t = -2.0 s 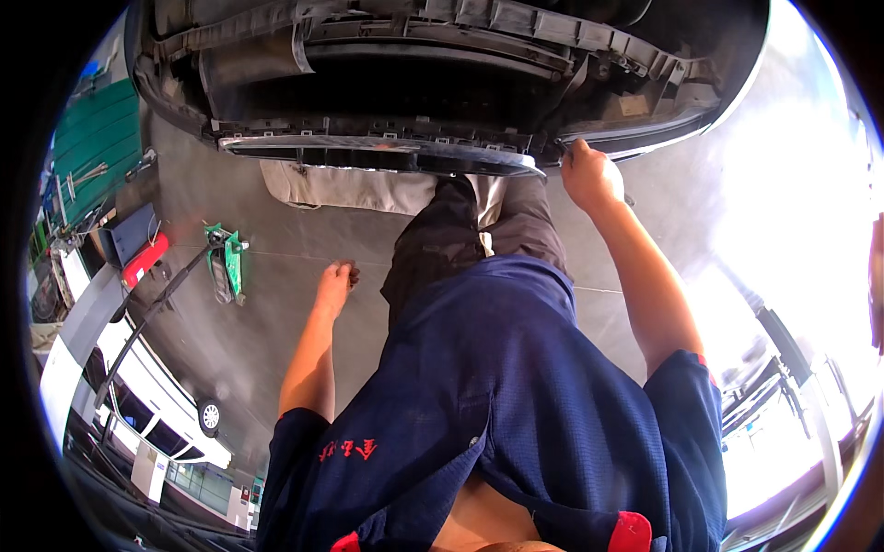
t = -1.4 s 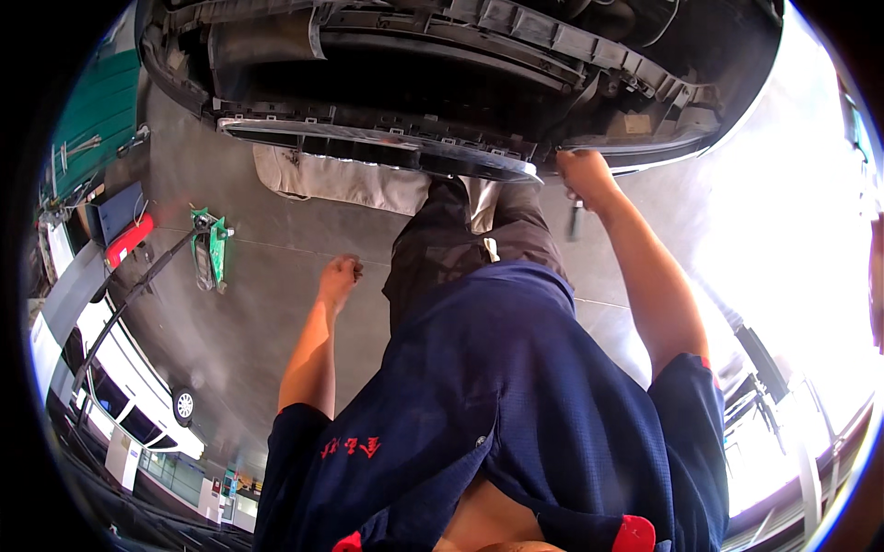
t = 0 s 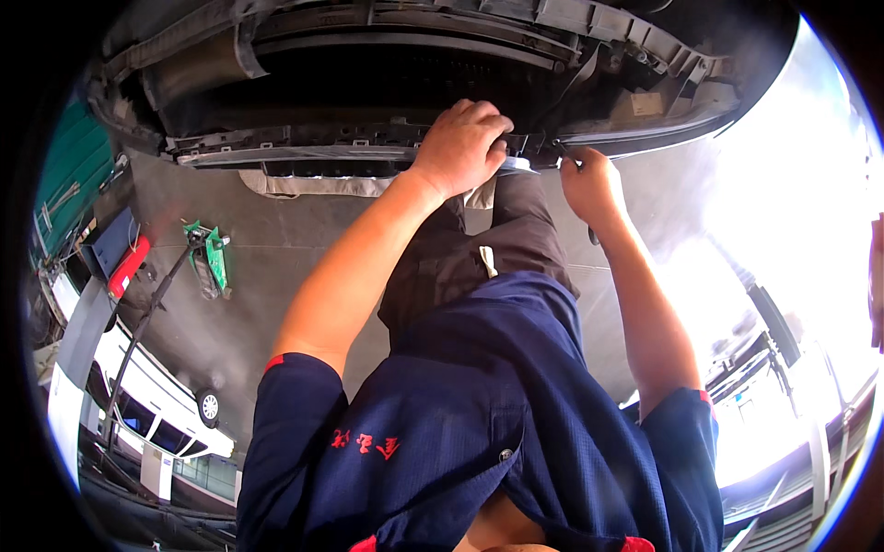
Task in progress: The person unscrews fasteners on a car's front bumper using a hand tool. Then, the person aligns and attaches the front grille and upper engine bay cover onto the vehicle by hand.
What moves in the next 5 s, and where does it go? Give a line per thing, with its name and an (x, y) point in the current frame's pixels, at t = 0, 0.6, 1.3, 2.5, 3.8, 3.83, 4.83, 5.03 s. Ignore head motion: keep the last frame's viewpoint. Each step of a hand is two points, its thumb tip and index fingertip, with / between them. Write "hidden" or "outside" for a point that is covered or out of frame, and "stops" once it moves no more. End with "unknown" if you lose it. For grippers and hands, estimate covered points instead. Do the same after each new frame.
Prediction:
metal ratchet wrench with dark handle: (586, 200) (565, 201) (560, 203) (579, 182) (565, 151) (565, 152) (564, 186) (566, 177)
left hand: (500, 144)/(506, 128) (536, 158)/(542, 128) (543, 155)/(547, 128) (544, 150)/(538, 121) (528, 148)/(524, 141) (530, 148)/(525, 141) (548, 156)/(533, 143) (550, 156)/(533, 144)
right hand: (569, 158)/(569, 158) (564, 154)/(551, 166) (578, 155)/(568, 154) (570, 159)/(572, 162) (567, 154)/(571, 163) (568, 154)/(572, 164) (568, 156)/(572, 170) (568, 157)/(576, 174)

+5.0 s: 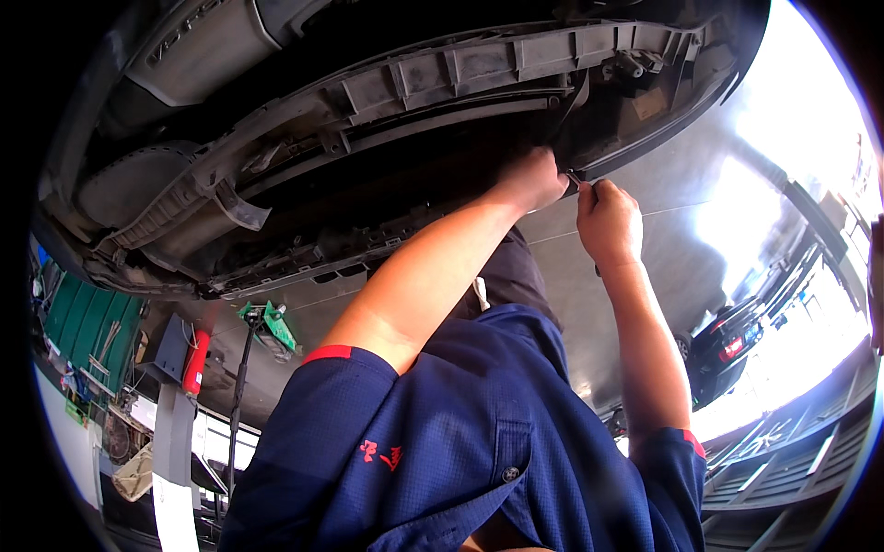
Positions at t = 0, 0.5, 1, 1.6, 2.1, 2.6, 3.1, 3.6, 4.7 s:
metal ratchet wrench with dark handle: (588, 207) (588, 208) (589, 207) (596, 220) (582, 191) (594, 224) (585, 234) (618, 228) (246, 359)
left hand: (566, 178)/(545, 166) (565, 178)/(544, 165) (565, 178)/(545, 165) (564, 177)/(543, 165) (563, 176)/(543, 165) (564, 176)/(542, 164) (561, 173)/(542, 159) (550, 187)/(540, 157) (244, 334)/(260, 343)
right hand: (585, 187)/(597, 199) (582, 191)/(595, 198) (583, 184)/(592, 186) (579, 183)/(581, 181) (579, 191)/(583, 190) (584, 183)/(575, 186) (583, 181)/(576, 191) (603, 184)/(596, 188) (249, 370)/(249, 351)

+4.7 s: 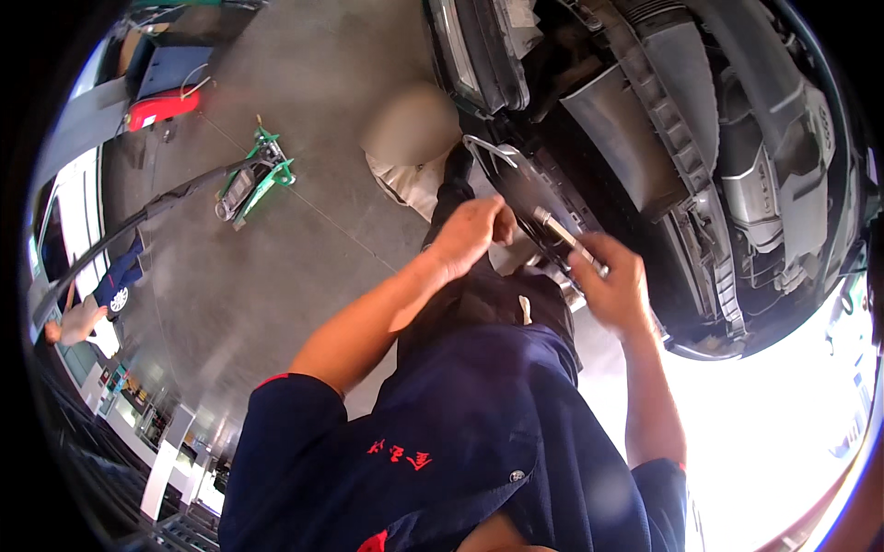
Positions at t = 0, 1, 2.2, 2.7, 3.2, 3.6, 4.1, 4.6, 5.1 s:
metal ratchet wrench with dark handle: (573, 244) (586, 147) (560, 124) (575, 143) (573, 151) (575, 157) (581, 162) (615, 187) (596, 128)
left hand: (501, 200)/(510, 227) (496, 135)/(489, 147) (496, 132)/(488, 140) (500, 136)/(492, 146) (501, 139)/(493, 148) (502, 140)/(492, 149) (502, 141)/(492, 151) (446, 168)/(449, 172) (355, 272)/(355, 275)
right hand: (577, 257)/(576, 243) (550, 118)/(557, 121) (534, 115)/(543, 114) (531, 117)/(540, 134) (527, 116)/(537, 126) (531, 119)/(543, 126) (537, 120)/(541, 131) (542, 122)/(545, 133) (538, 124)/(552, 123)

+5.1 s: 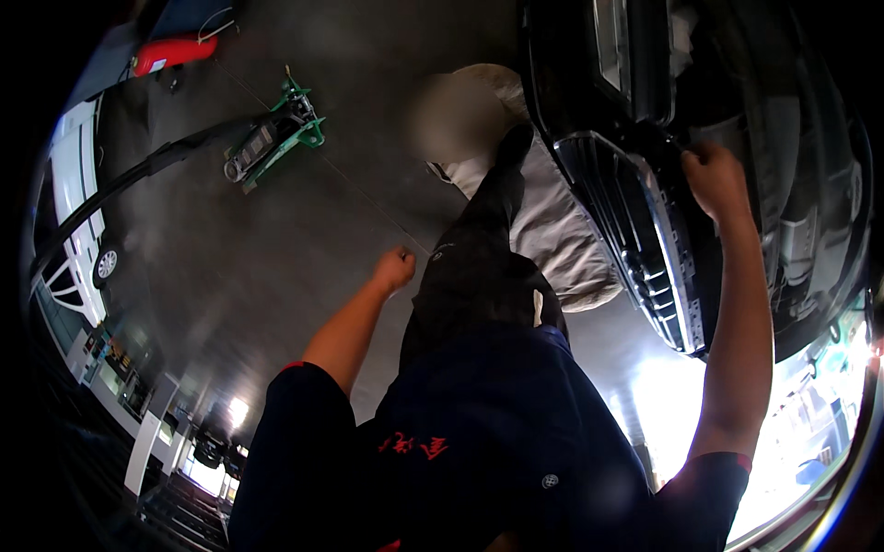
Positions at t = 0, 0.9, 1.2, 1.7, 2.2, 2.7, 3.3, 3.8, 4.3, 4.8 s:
metal ratchet wrench with dark handle: (685, 152) (463, 411) (399, 405) (408, 407) (486, 341) (510, 321) (579, 281) stops
long grey plastic engine bay cover panel: hidden (829, 156) (829, 156) (829, 156) (829, 156) (829, 156) (829, 156) (829, 156) (833, 200) (847, 246)
left hand: (410, 255)/(407, 258) (321, 258)/(317, 249) (373, 221)/(378, 226) (321, 293)/(317, 286) (357, 289)/(354, 279) (493, 262)/(489, 263) (438, 291)/(432, 288) (690, 260)/(685, 261) (810, 121)/(804, 130) (842, 186)/(836, 185)
right hand: (690, 155)/(691, 153) (467, 433)/(459, 428) (399, 416)/(392, 416) (402, 422)/(399, 417) (487, 372)/(485, 369) (520, 341)/(516, 335) (539, 318)/(532, 315) (539, 379)/(537, 374) (607, 367)/(602, 357) (702, 387)/(699, 374)

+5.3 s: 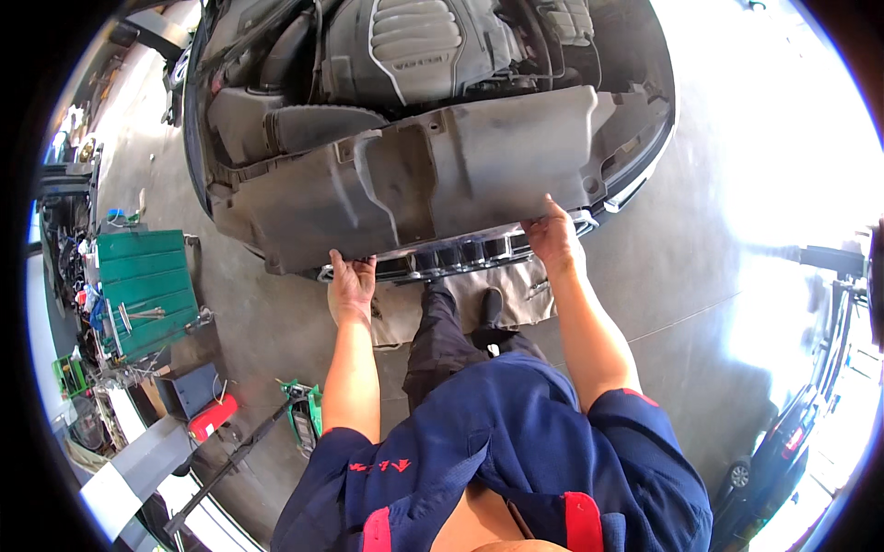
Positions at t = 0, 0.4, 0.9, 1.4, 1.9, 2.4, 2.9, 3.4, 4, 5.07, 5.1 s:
long grey plastic engine bay cover panel: (412, 179) (429, 203) (434, 205) (443, 199) (444, 201) (440, 196) (445, 199) (453, 196) (455, 200) (447, 198) (447, 198)
left hand: (328, 246)/(345, 233) (354, 264)/(370, 253) (357, 263)/(374, 253) (335, 271)/(349, 269) (280, 230)/(273, 242) (285, 222)/(258, 236) (301, 203)/(277, 204) (309, 201)/(287, 202) (357, 192)/(328, 171) (392, 193)/(368, 157) (393, 192)/(368, 156)
right hand: (547, 192)/(539, 192) (549, 217)/(539, 219) (556, 217)/(545, 217) (563, 213)/(552, 212) (566, 215)/(554, 214) (564, 222)/(555, 221) (569, 223)/(559, 222) (575, 220)/(567, 220) (571, 214)/(564, 220) stops

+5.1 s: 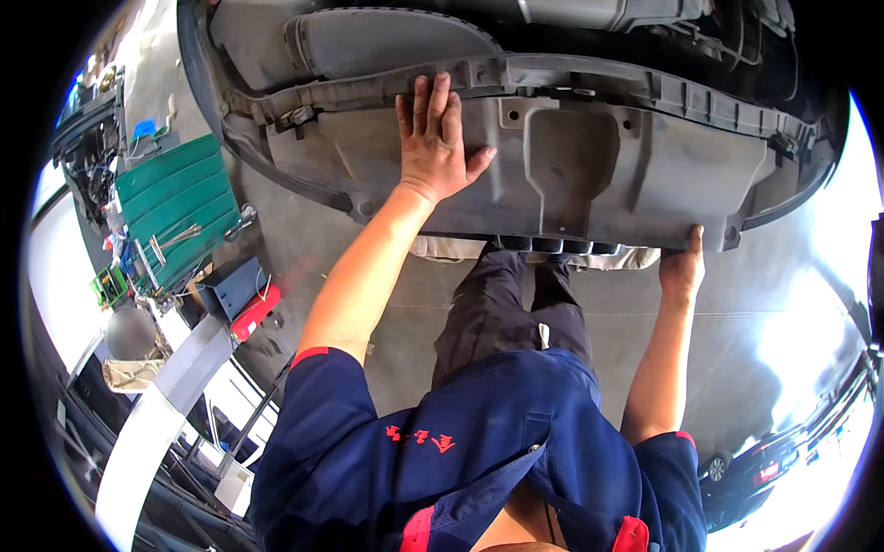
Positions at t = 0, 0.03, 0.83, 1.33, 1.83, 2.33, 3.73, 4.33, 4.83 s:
long grey plastic engine bay cover panel: (566, 168) (567, 169) (546, 158) (594, 169) (655, 168) (662, 170) (651, 182) (616, 168) (617, 166)
left hand: (491, 150)/(457, 94) (492, 148)/(459, 93) (619, 187)/(640, 142) (653, 186)/(664, 125) (671, 165)/(688, 109) (672, 159)/(690, 108) (638, 251)/(688, 223) (651, 234)/(678, 224) (649, 236)/(681, 232)
right hand: (702, 227)/(688, 218) (702, 227)/(688, 218) (694, 222)/(688, 219) (688, 230)/(674, 224) (687, 235)/(675, 226) (691, 232)/(677, 223) (682, 227)/(664, 240) (795, 186)/(796, 183) (794, 160)/(794, 168)

